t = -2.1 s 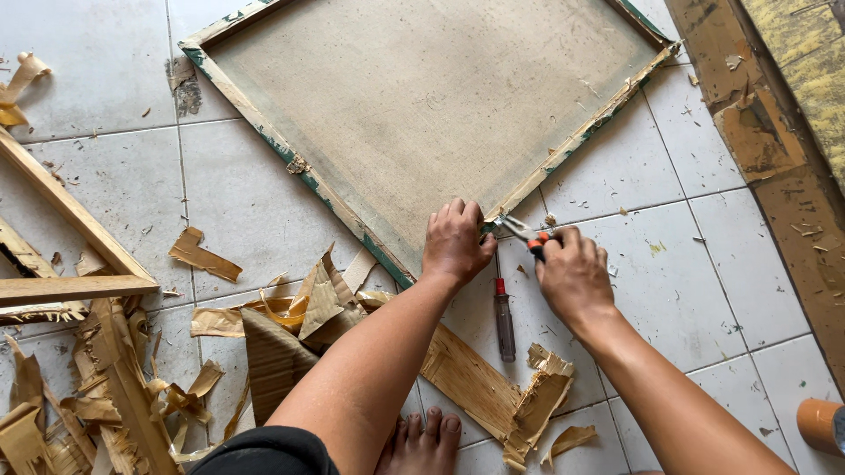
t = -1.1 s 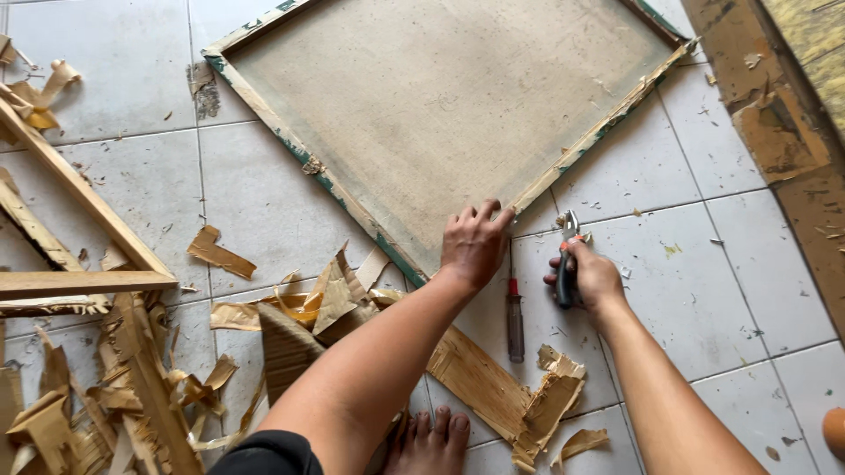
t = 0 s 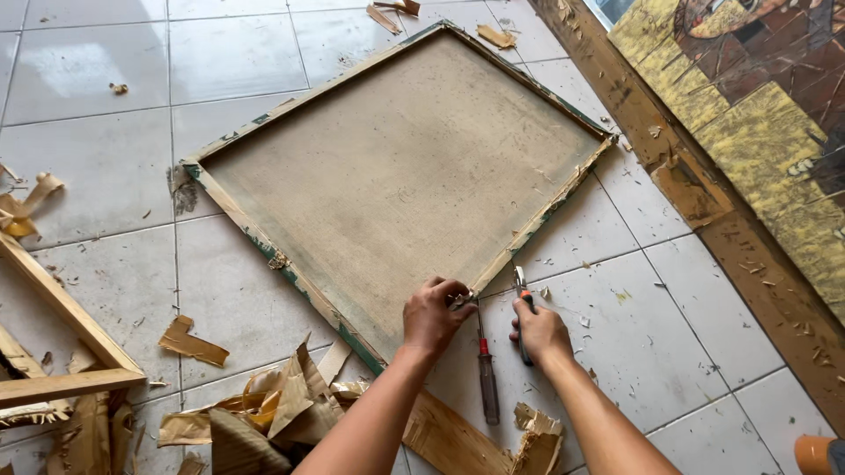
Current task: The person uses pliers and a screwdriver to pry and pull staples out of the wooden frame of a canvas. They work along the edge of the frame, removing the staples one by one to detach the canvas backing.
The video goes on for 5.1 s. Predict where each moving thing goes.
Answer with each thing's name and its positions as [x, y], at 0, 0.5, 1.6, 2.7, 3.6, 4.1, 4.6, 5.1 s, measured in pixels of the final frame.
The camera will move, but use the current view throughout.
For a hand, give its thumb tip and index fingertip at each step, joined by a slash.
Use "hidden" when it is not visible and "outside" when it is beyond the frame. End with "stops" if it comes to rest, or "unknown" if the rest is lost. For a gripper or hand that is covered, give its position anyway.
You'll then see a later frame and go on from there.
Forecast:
small white scrap: [461, 300] hidden [430, 244] stops
left hand: [476, 308]/[465, 295] [453, 279]/[447, 285] [472, 311]/[470, 290] [468, 311]/[460, 290] [485, 287]/[474, 270] [485, 288]/[474, 270] [485, 289]/[474, 271] [471, 308]/[469, 275]
right hand: [513, 302]/[510, 323] [510, 307]/[510, 327] [528, 306]/[513, 268] [567, 259]/[549, 235] [528, 254]/[529, 251] [515, 260]/[516, 255] [499, 267]/[500, 263] [485, 279]/[484, 272]

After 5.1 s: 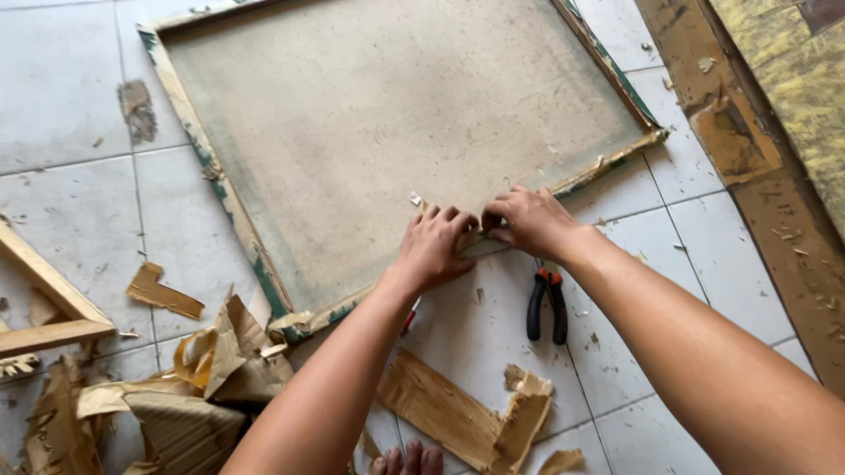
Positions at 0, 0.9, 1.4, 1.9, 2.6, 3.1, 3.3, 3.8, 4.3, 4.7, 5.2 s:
wooden-framed canvas with green edges: [393, 112] [397, 123] [407, 120] [407, 125] [418, 120] [419, 115] [416, 112] [416, 112] [421, 106] stops
screwdriver with translucent and red handle: [411, 317] [411, 317] [411, 317] [443, 335] [523, 320] [533, 285] [534, 283] [524, 286] [525, 284] [531, 284] [528, 275]
left hand: [472, 265]/[472, 229] [461, 263]/[457, 236] [459, 249]/[459, 255] [453, 259]/[446, 278] [468, 281]/[467, 257] [486, 266]/[487, 242] [489, 264]/[485, 245] stops
right hand: [489, 234]/[489, 226] [467, 240]/[471, 239] [485, 256]/[487, 254] [452, 301]/[472, 294] [502, 293]/[511, 277] [524, 272]/[526, 258] [531, 272]/[535, 257] [519, 257]/[519, 248] [522, 271]/[520, 256] [527, 264]/[524, 254] [517, 274]/[515, 258]

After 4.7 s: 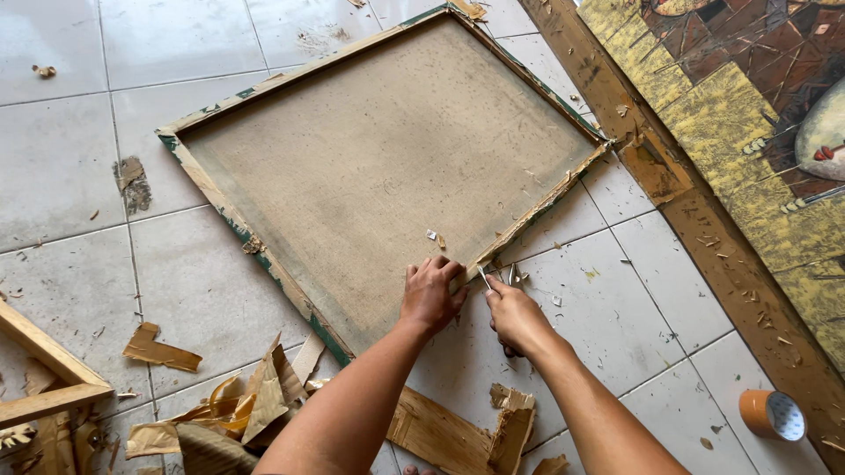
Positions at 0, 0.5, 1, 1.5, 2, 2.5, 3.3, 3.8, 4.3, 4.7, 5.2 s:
screwdriver with translucent and red handle: [499, 306] [494, 298] [527, 312] [510, 308] [500, 312] [493, 305] [481, 303] [477, 304] [457, 308] [459, 307] [466, 314]
right hand: [495, 289]/[492, 282] [487, 299]/[484, 286] [524, 289]/[520, 280] [500, 306]/[500, 281] [487, 291]/[485, 278] [487, 294]/[489, 281] [479, 290]/[482, 278] [476, 287]/[484, 279] [465, 283]/[476, 275] [471, 277]/[472, 272] [472, 281]/[477, 276]

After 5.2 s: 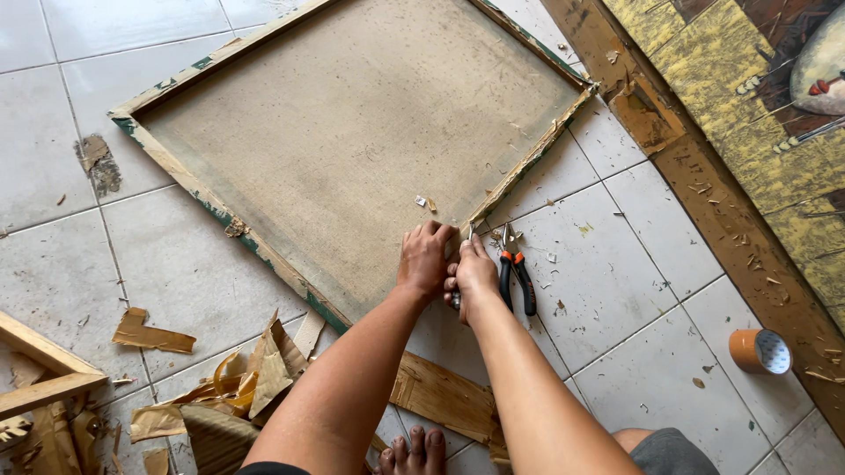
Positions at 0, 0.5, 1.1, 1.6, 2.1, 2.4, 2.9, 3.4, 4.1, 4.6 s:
pliers with black and orange handles: [514, 267] [514, 267] [514, 267] [514, 267] [514, 267] [514, 267] [511, 262] [519, 242] [512, 218] [509, 215]
screwdriver with translucent and red handle: [462, 273] [516, 243] [477, 273] [471, 264] [468, 275] [483, 257] [481, 312] stops
right hand: [467, 241]/[471, 236] [528, 206]/[507, 210] [471, 258]/[474, 242] [477, 236]/[475, 254] [468, 247]/[474, 239] [489, 227]/[492, 231] [496, 287]/[496, 281] [532, 241]/[529, 273] [517, 236]/[533, 226] [517, 231]/[529, 219]

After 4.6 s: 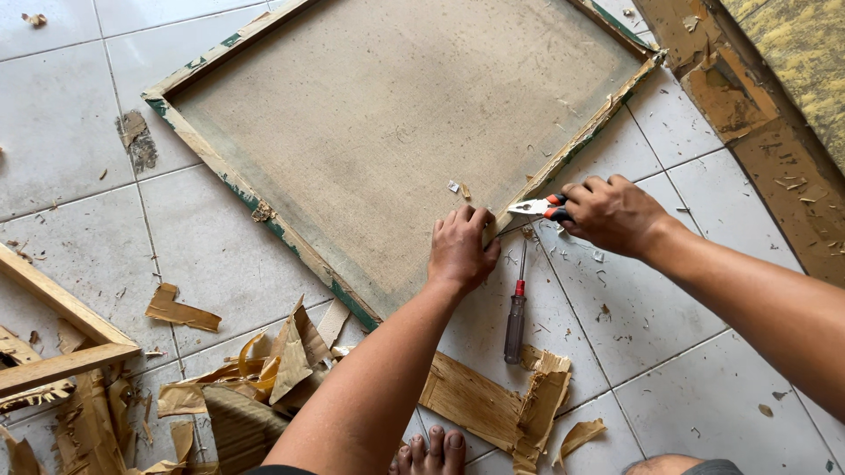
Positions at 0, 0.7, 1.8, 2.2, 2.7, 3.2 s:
wooden-framed canvas with green edges: [403, 103] [401, 103] [453, 103] [453, 103] [453, 103] [444, 100]
pliers with black and orange handles: [554, 208] [542, 240] [661, 317] stops
left hand: [496, 243]/[489, 225] [497, 242]/[488, 224] [460, 289]/[446, 292] [454, 298]/[436, 303] [449, 301]/[433, 303] [461, 293]/[486, 253]
right hand: [562, 224]/[577, 210] [552, 224]/[550, 260] [543, 305]/[570, 268] [539, 302]/[564, 265] [538, 303]/[563, 268] [535, 214]/[520, 192]

